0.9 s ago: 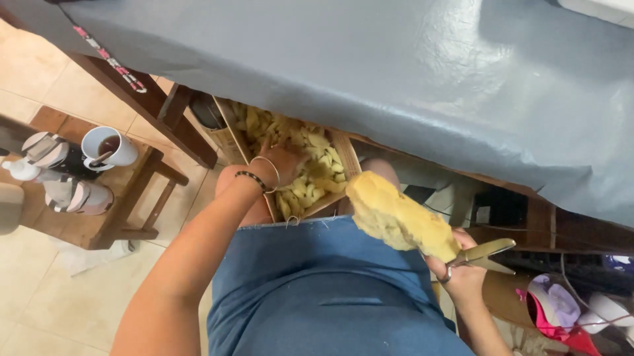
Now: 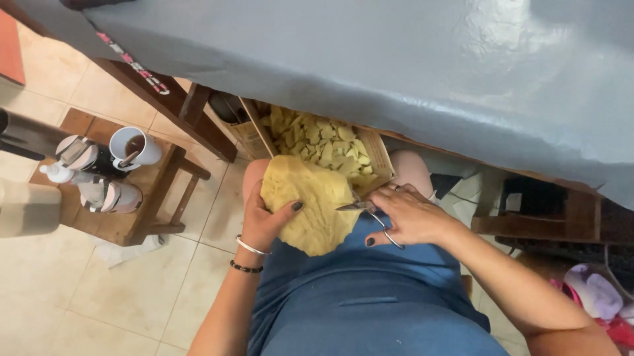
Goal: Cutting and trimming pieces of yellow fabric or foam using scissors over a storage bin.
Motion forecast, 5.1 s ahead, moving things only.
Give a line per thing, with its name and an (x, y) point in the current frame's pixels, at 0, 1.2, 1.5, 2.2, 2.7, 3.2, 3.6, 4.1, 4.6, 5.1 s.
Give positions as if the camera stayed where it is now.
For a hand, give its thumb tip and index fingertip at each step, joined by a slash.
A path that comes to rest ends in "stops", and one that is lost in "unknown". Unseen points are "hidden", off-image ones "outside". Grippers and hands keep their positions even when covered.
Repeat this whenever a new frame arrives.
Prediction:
large yellow foam piece: (309, 204) (307, 189) (295, 190) (294, 186) (300, 187) (293, 186) (299, 190) (298, 184) (300, 183) (312, 191)
metal scissors: (369, 208) (360, 181) (360, 195) (346, 192) (344, 188) (345, 188) (354, 193) (344, 190) (353, 189) (344, 183)
left hand: (302, 203)/(281, 184) (303, 177)/(286, 169) (284, 179)/(270, 172) (282, 175)/(267, 167) (295, 176)/(273, 166) (284, 176)/(268, 167) (290, 180)/(273, 163) (288, 174)/(273, 160) (294, 169)/(275, 156) (310, 184)/(292, 168)
right hand: (365, 244)/(376, 212) (365, 201)/(378, 201) (358, 223)/(366, 209) (347, 211)/(356, 215) (339, 215)/(359, 192) (348, 205)/(359, 208) (356, 217)/(364, 203) (342, 208)/(356, 210) (359, 210)/(365, 211) (341, 204)/(362, 199)

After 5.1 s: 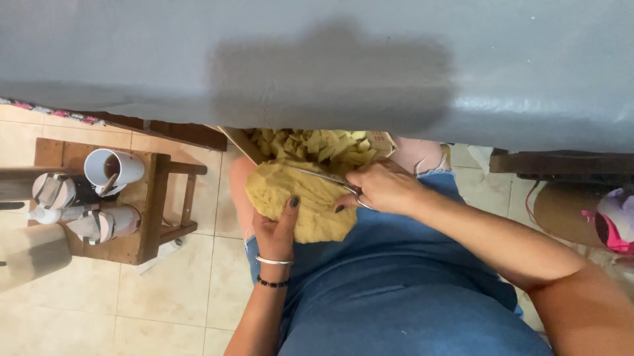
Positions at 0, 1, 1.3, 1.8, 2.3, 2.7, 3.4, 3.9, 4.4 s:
large yellow foam piece: (301, 201) (285, 197) (277, 191) (306, 211) (321, 210) (307, 213) (305, 210) (298, 212) (298, 215)
metal scissors: (337, 181) (343, 190) (349, 188) (369, 182) (380, 175) (372, 190) (355, 183) (360, 183) (365, 179)
left hand: (296, 195)/(273, 179) (272, 185)/(245, 170) (260, 188)/(244, 177) (314, 243)/(317, 242) (321, 222)/(281, 174) (314, 192)/(284, 156) (305, 182)/(283, 161) (305, 189)/(289, 163) (307, 191)/(297, 163)
right hand: (336, 208)/(360, 195) (343, 215)/(360, 203) (349, 209)/(365, 210) (361, 199)/(362, 207) (341, 218)/(343, 201) (367, 222)/(372, 195) (355, 206)/(365, 204) (363, 208)/(373, 210) (364, 209)/(377, 192)

